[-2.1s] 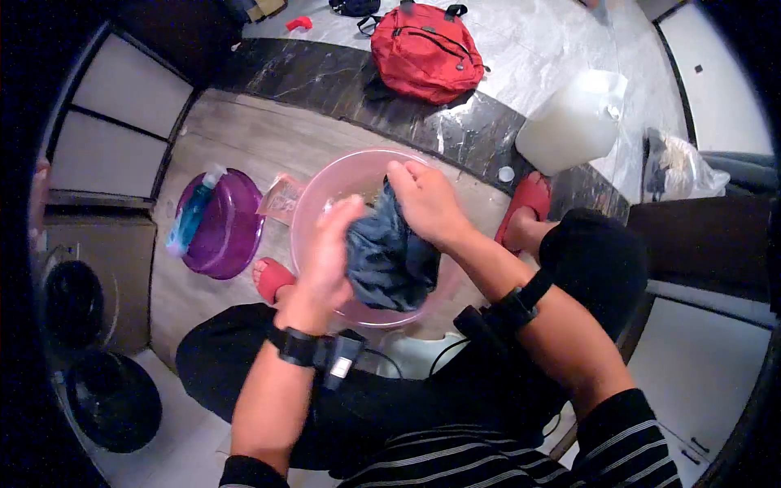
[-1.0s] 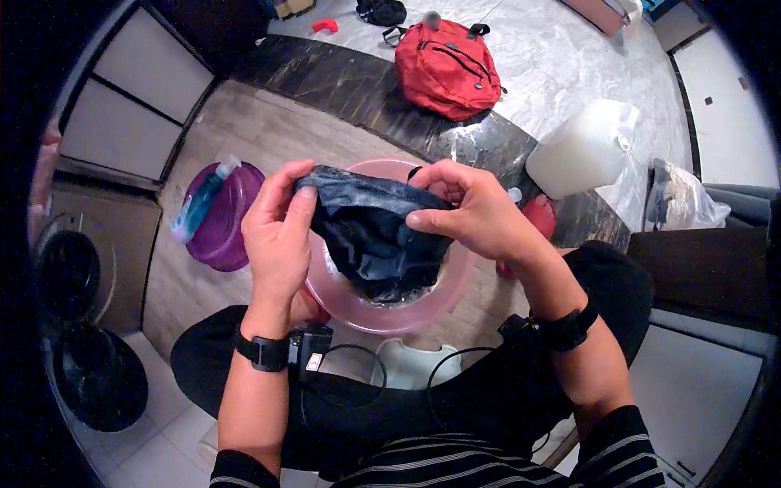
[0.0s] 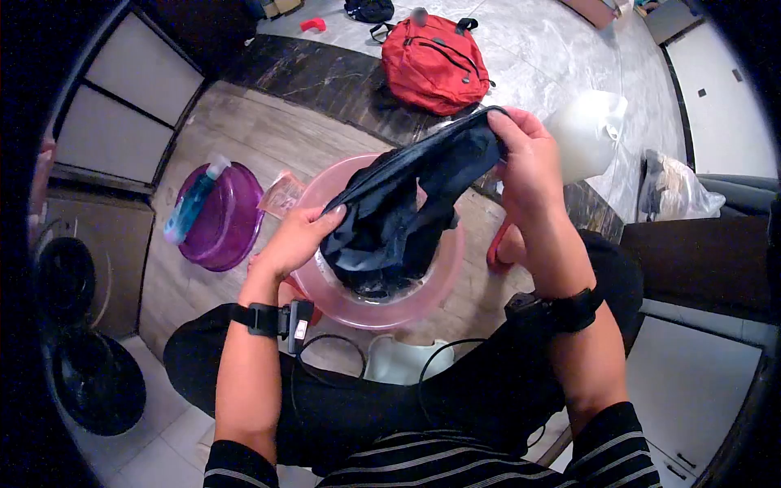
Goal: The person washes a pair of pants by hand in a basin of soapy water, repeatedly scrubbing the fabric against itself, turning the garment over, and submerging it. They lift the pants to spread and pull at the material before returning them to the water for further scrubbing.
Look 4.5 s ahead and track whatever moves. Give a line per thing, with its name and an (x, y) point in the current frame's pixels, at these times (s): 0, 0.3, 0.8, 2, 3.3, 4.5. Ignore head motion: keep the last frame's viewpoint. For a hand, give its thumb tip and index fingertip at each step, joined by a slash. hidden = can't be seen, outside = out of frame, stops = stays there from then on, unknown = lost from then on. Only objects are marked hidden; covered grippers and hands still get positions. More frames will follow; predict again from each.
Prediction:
dark blue wet pants: (397, 210) (408, 212) (392, 200) (386, 213) (392, 218) (381, 231)
left hand: (347, 217)/(344, 227) (345, 285)/(352, 254) (309, 217)/(300, 211) (270, 188)/(271, 174) (290, 210)/(296, 211) (275, 224)/(280, 222)
right hand: (490, 115)/(489, 110) (508, 110)/(506, 103) (511, 110)/(509, 103) (524, 196)/(502, 174) (481, 168)/(477, 146) (485, 189)/(470, 170)

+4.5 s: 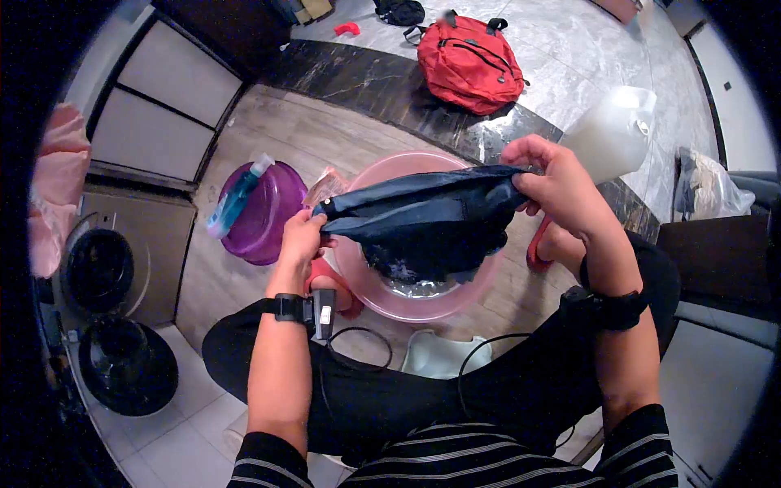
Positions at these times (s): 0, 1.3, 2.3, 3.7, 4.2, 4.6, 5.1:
dark blue wet pants: (425, 222) (426, 238) (425, 224) (439, 225) (428, 208) (430, 211) (423, 215)
left hand: (321, 216)/(325, 215) (315, 237)/(317, 235) (308, 254)/(320, 243) (391, 221)/(386, 215) (363, 186)/(366, 186) (371, 189)/(370, 190) (375, 179)/(385, 188)
right hand: (521, 181)/(507, 163) (520, 227)/(520, 216) (539, 208)/(525, 201) (504, 177)/(498, 173) (488, 160)/(481, 160) (492, 158)/(481, 160) (454, 160)/(446, 170)

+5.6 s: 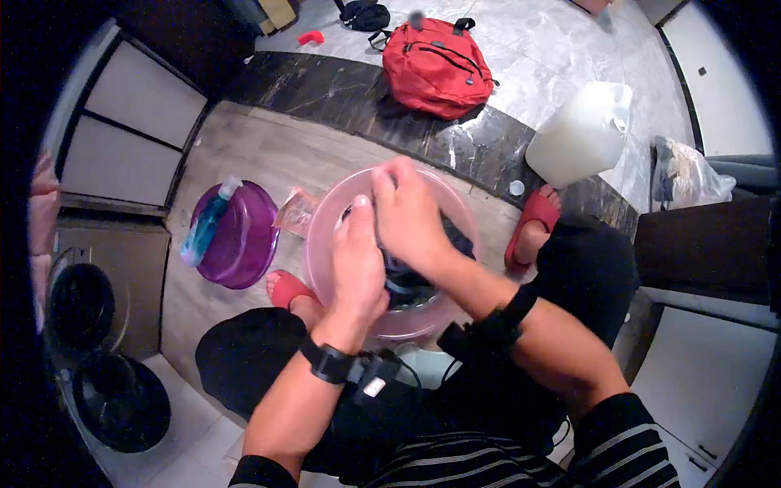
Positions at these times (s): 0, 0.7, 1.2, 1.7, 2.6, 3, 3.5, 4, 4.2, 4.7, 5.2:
dark blue wet pants: (412, 278) (402, 287) (400, 293) (401, 299) (395, 235) (395, 234) (400, 289) (403, 280) (385, 250) (388, 266) (371, 258)
left hand: (351, 194)/(386, 197) (350, 210)/(374, 204) (364, 205)/(382, 200) (364, 210)/(383, 204) (302, 210)/(347, 209) (290, 211)/(338, 221) (351, 207)/(381, 205) (359, 205)/(384, 202) (321, 196)/(353, 207) (377, 230)/(372, 226) (342, 200)/(344, 205)
right hand: (377, 167)/(380, 173) (359, 197)/(359, 188) (360, 187)/(359, 173) (362, 196)/(362, 182) (462, 138)/(441, 138) (456, 135)/(441, 132) (373, 197)/(369, 187) (371, 184)/(366, 170) (391, 164)/(377, 162) (382, 206)/(375, 200) (425, 236)/(422, 223)

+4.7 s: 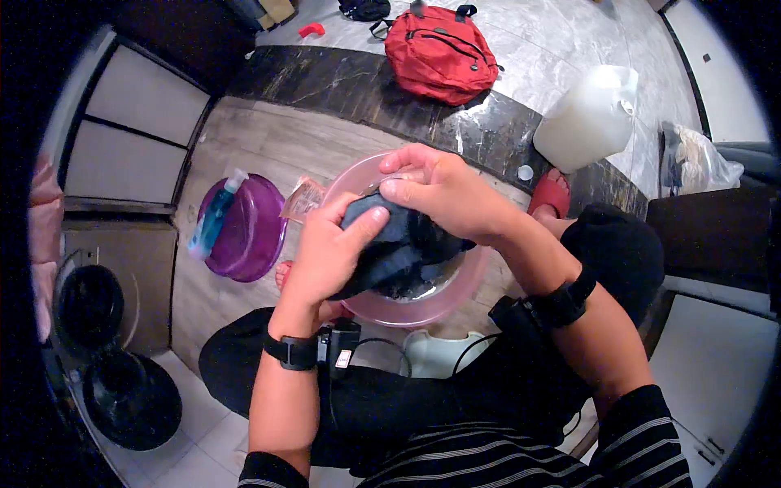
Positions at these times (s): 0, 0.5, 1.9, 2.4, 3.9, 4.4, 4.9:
dark blue wet pants: (397, 250) (379, 243) (397, 221) (411, 261) (448, 223) (447, 219) (392, 233)
left hand: (384, 213)/(380, 210) (348, 184)/(350, 189) (322, 181)/(351, 174) (362, 186)/(384, 185) (368, 191)/(400, 189) (356, 198)/(389, 195) (330, 168)/(371, 169)
right hand: (388, 189)/(382, 183) (433, 220)/(430, 206) (433, 127)/(417, 151) (387, 158)/(392, 164) (373, 205)/(368, 193) (371, 220)/(361, 206) (389, 194)/(379, 183)

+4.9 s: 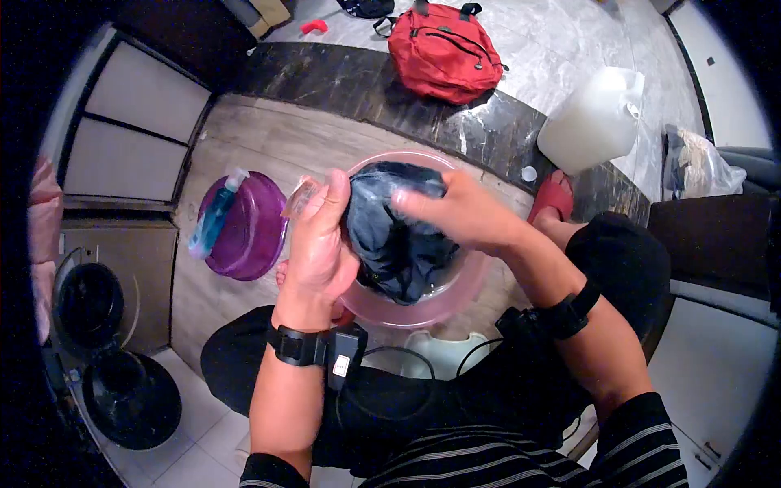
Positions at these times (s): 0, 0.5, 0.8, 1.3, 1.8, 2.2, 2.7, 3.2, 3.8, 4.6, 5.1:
dark blue wet pants: (397, 238) (423, 223) (406, 222) (419, 291) (415, 242) (412, 232) (389, 234) (349, 236) (396, 227) (419, 220) (400, 241)
left hand: (334, 170)/(376, 172) (384, 209)/(400, 211) (344, 184)/(375, 178) (361, 211)/(396, 197) (379, 188)/(411, 184) (436, 243)/(408, 186) (355, 175)/(375, 176) (209, 182)/(273, 170) (321, 195)/(338, 183) (368, 245)/(351, 191) (343, 213)/(344, 211)
right hand: (394, 199)/(384, 186) (436, 149)/(424, 160) (432, 144)/(432, 142) (365, 198)/(379, 204) (399, 139)/(407, 165) (384, 183)/(384, 186) (403, 254)/(422, 233) (434, 190)/(430, 182) (452, 160)/(435, 149) (477, 168)/(460, 150) (442, 214)/(441, 198)

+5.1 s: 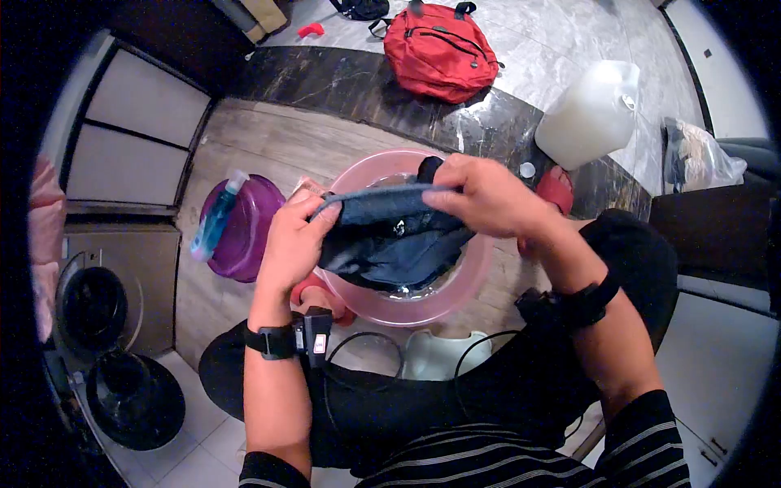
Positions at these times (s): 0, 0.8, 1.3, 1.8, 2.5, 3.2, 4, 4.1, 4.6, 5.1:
dark blue wet pants: (393, 238) (418, 200) (425, 203) (428, 204) (427, 205) (427, 204) (430, 209) (426, 276) (424, 277) (422, 271)
left hand: (337, 211)/(338, 209) (367, 179)/(382, 180) (365, 191)/(387, 192) (374, 201)/(396, 203) (373, 195)/(401, 197) (373, 201)/(398, 203) (376, 213)/(402, 216) (390, 200)/(418, 203) (393, 199)/(420, 208) (393, 200)/(426, 204)
right hand: (434, 210)/(434, 194) (374, 224)/(379, 227) (373, 206)/(381, 227) (382, 209)/(374, 197) (384, 210)/(380, 198) (371, 217)/(368, 204) (377, 232)/(367, 218) (395, 172)/(397, 162) (398, 182)/(394, 171) (399, 177)/(398, 170)

